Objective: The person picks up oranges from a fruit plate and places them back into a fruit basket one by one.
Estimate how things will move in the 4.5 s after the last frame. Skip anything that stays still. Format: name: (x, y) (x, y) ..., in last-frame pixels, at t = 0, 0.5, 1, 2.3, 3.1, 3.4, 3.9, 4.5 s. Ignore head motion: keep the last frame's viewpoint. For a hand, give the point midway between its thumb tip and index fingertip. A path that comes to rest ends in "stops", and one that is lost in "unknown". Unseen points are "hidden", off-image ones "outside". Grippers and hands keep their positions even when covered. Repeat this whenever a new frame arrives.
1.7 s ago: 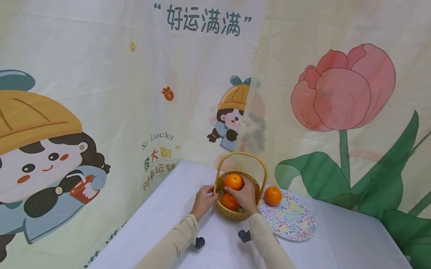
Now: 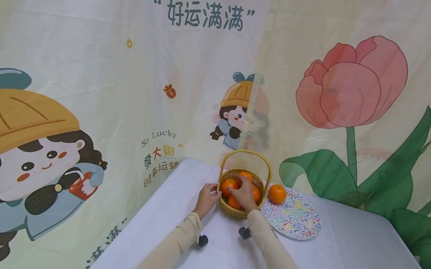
orange: (277, 194) (277, 194) (277, 194) (277, 194) (278, 193) (277, 193) (278, 194) (286, 198)
right hand: (230, 182) (235, 182) (244, 184) (281, 191) (280, 192) (279, 192) (277, 194) (286, 197)

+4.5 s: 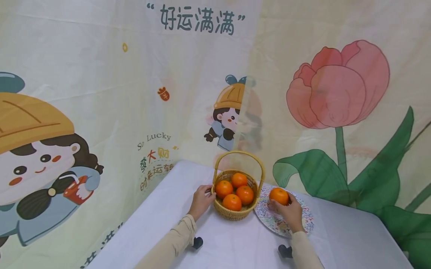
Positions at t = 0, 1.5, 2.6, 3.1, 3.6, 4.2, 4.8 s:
orange: (279, 197) (247, 197) (237, 183) (237, 181) stops
right hand: (279, 197) (247, 196) (236, 182) (237, 179) stops

